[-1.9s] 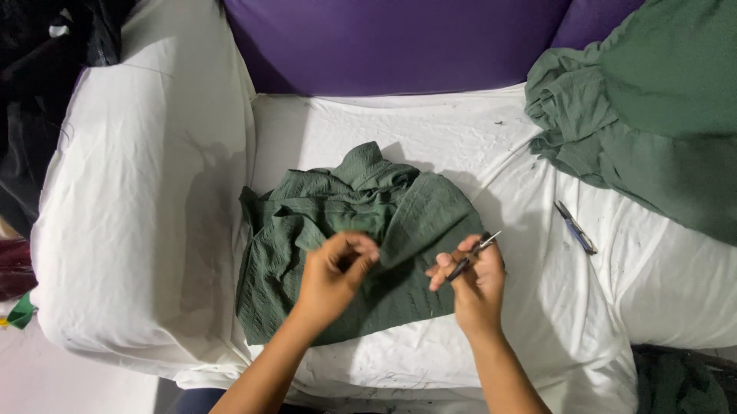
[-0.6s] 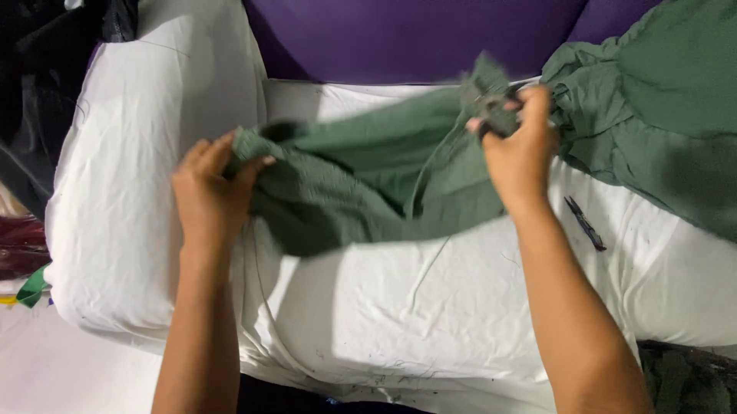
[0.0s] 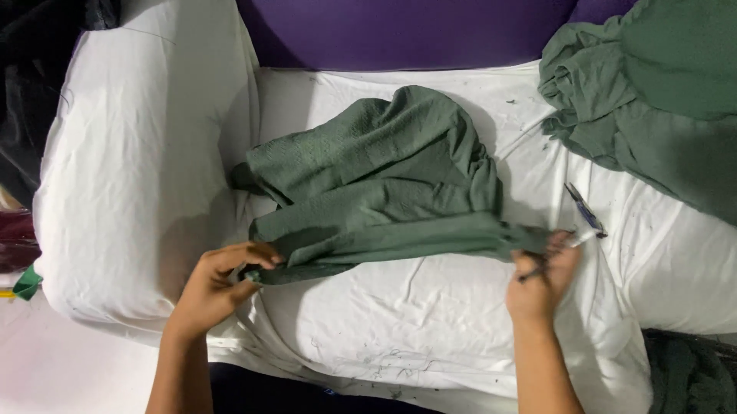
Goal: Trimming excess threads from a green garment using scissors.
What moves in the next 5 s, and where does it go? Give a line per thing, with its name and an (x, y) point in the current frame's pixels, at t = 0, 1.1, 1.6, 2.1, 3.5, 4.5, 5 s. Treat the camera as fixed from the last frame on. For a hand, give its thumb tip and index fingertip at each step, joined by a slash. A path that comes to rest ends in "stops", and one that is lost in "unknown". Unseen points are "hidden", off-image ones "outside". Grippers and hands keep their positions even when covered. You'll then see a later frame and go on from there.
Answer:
green textured garment: (380, 190) (371, 227) (367, 230) (373, 213) (388, 218) (389, 213) (396, 211)
black-handled scissors: (550, 255) (495, 271) (472, 228) (503, 232) (519, 206) (492, 329) (458, 278)
left hand: (270, 277)/(275, 271) (367, 321)/(361, 321) (262, 214)/(264, 218) (289, 236)/(273, 212) (275, 209)/(251, 186) (291, 234)/(272, 205) (288, 236)/(267, 208)
right hand: (514, 252)/(552, 238) (463, 272)/(483, 262) (466, 238)/(494, 230) (484, 243)/(517, 226) (501, 216)/(532, 197) (477, 346)/(480, 322) (439, 280)/(455, 273)

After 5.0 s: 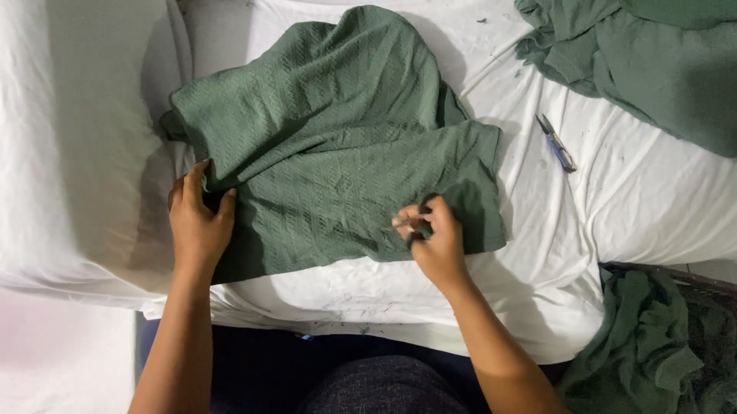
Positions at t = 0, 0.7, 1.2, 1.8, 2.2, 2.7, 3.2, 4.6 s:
green textured garment: (340, 155) (340, 155) (336, 155) (329, 167) (326, 128) (325, 159) (331, 175) (333, 189)
black-handled scissors: (415, 223) (444, 182) (486, 140) (421, 100) outside (493, 183) (438, 199) (440, 143)
left hand: (230, 188)/(202, 159) (211, 188)/(200, 172) (246, 192)/(244, 208) (311, 205)/(256, 161) (140, 35)/outside (189, 189)/(175, 162) (207, 218)/(199, 194) (286, 98)/(286, 96)
right hand: (396, 227)/(410, 218) (440, 183)/(455, 173) (466, 143)/(504, 131) (404, 120)/(437, 97) outside (466, 173)/(497, 174) (432, 213)/(453, 192) (426, 159)/(460, 140)

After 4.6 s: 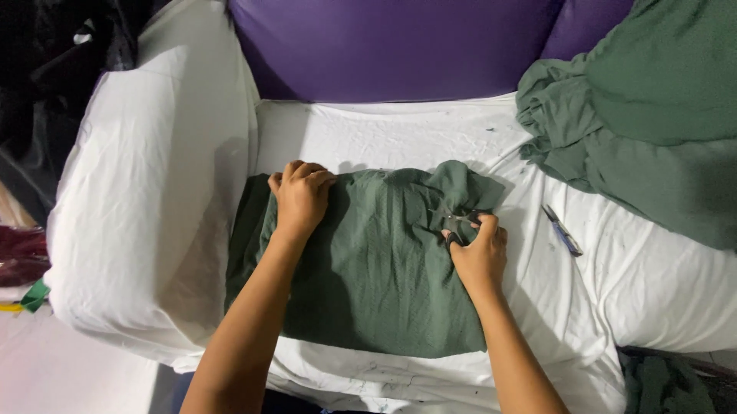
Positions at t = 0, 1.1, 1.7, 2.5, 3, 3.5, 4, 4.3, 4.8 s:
green textured garment: (366, 259) (366, 260) (364, 260) (367, 181) (368, 259) (366, 253) (370, 252) (372, 245) (377, 246)
black-handled scissors: (458, 224) (440, 219) (444, 218) (501, 148) (492, 263) (458, 268) (442, 295) (471, 257) (403, 263)
left hand: (332, 182)/(332, 180) (319, 184)/(321, 185) (344, 396)/(332, 397) (263, 162)/(263, 147) (281, 271)/(269, 241) (290, 267)/(287, 244) (293, 295)/(292, 306) (284, 279)/(276, 275) (292, 281)/(294, 263)
right hand: (446, 237)/(476, 223) (432, 224)/(451, 216) (437, 224)/(456, 215) (457, 149)/(504, 135) (459, 255)/(492, 249) (447, 261)/(466, 254) (455, 288)/(453, 278) (476, 260)/(485, 244) (415, 279)/(418, 254)

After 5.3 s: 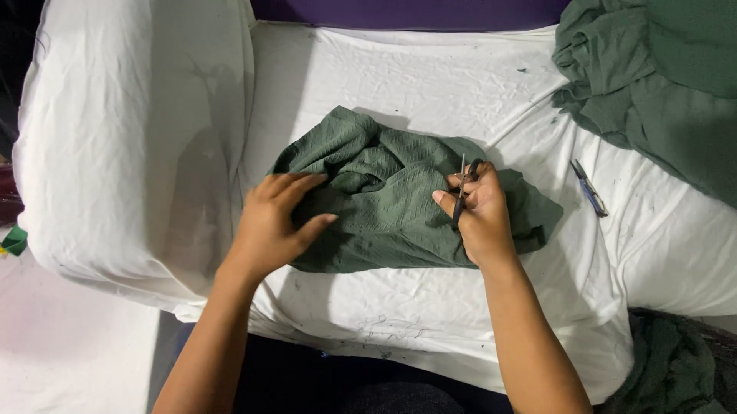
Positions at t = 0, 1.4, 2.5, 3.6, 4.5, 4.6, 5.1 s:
green textured garment: (397, 198) (378, 189) stops
black-handled scissors: (462, 187) (395, 233) (371, 220) (400, 232) (399, 235) (399, 235) (412, 230)
left hand: (332, 217)/(325, 178) (339, 192)/(338, 193) (344, 203)/(343, 178) (351, 237)/(353, 192) stops
right hand: (439, 189)/(464, 177) (381, 242)/(401, 223) (357, 225)/(372, 217) (413, 243)/(422, 224) (414, 249)/(424, 226) (412, 245)/(425, 229) (408, 243)/(435, 233)

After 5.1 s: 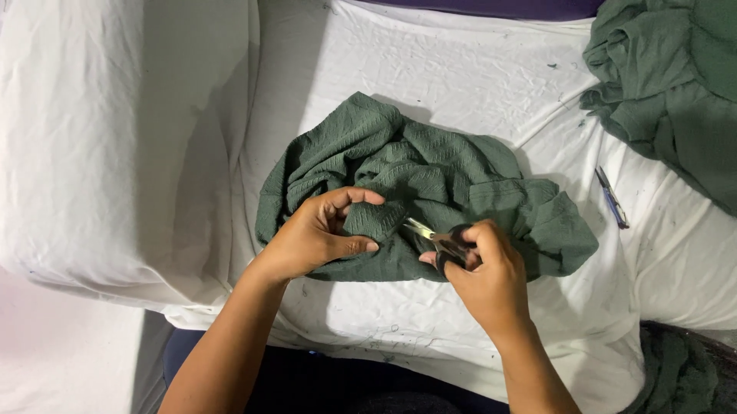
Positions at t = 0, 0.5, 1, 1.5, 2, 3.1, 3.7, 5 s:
green textured garment: (409, 193) (415, 197) (420, 198) stops
black-handled scissors: (438, 239) (458, 239) (425, 250) (422, 238) (426, 242) (442, 237) (428, 223) (398, 235)
left hand: (375, 251)/(381, 202) (371, 244)/(372, 214) (361, 224)/(370, 201) (371, 231)/(370, 202) (363, 229)/(364, 204) (372, 236)/(370, 200) (357, 227)/(360, 202) (370, 239)/(376, 204)
right hand: (432, 253)/(464, 245) (433, 257)/(470, 209) (416, 266)/(445, 257) (406, 252)/(434, 254) (420, 255)/(444, 255) (428, 252)/(449, 252) (407, 233)/(434, 217) (398, 236)/(411, 227)

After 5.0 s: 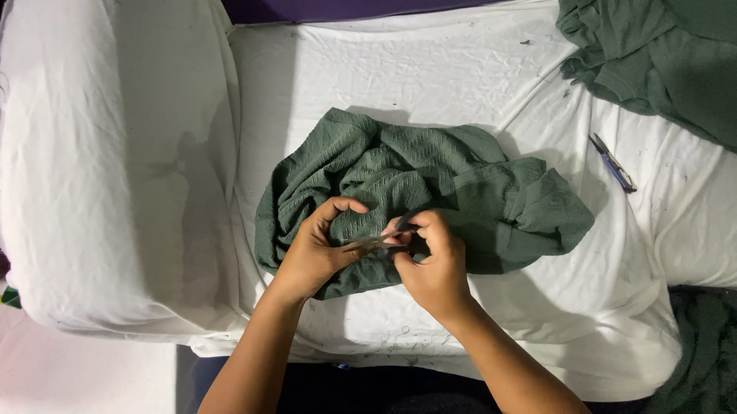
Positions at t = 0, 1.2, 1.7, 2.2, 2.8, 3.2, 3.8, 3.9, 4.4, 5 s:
green textured garment: (405, 199) (403, 201) (405, 201) (407, 201) (406, 201) (406, 203) (409, 207) (406, 208) (397, 208) (381, 168)
black-handled scissors: (386, 237) (427, 247) (433, 243) (420, 217) (422, 223) (405, 235) (417, 187) (402, 188) (459, 147) (514, 33)
left hand: (361, 245)/(360, 211) (368, 253)/(361, 207) (367, 253)/(360, 207) (364, 247)/(363, 210) (347, 247)/(360, 211) (347, 253)/(363, 212) (365, 246)/(351, 213) (370, 249)/(356, 213) (339, 224)/(334, 207) (256, 135)/(255, 130)
right hand: (387, 238)/(396, 227) (451, 260)/(453, 238) (454, 253)/(458, 237) (413, 240)/(434, 215) (414, 239)/(436, 217) (406, 238)/(421, 227) (414, 211)/(435, 171) (408, 216)/(409, 177) (433, 172)/(463, 143) (472, 68)/(520, 44)

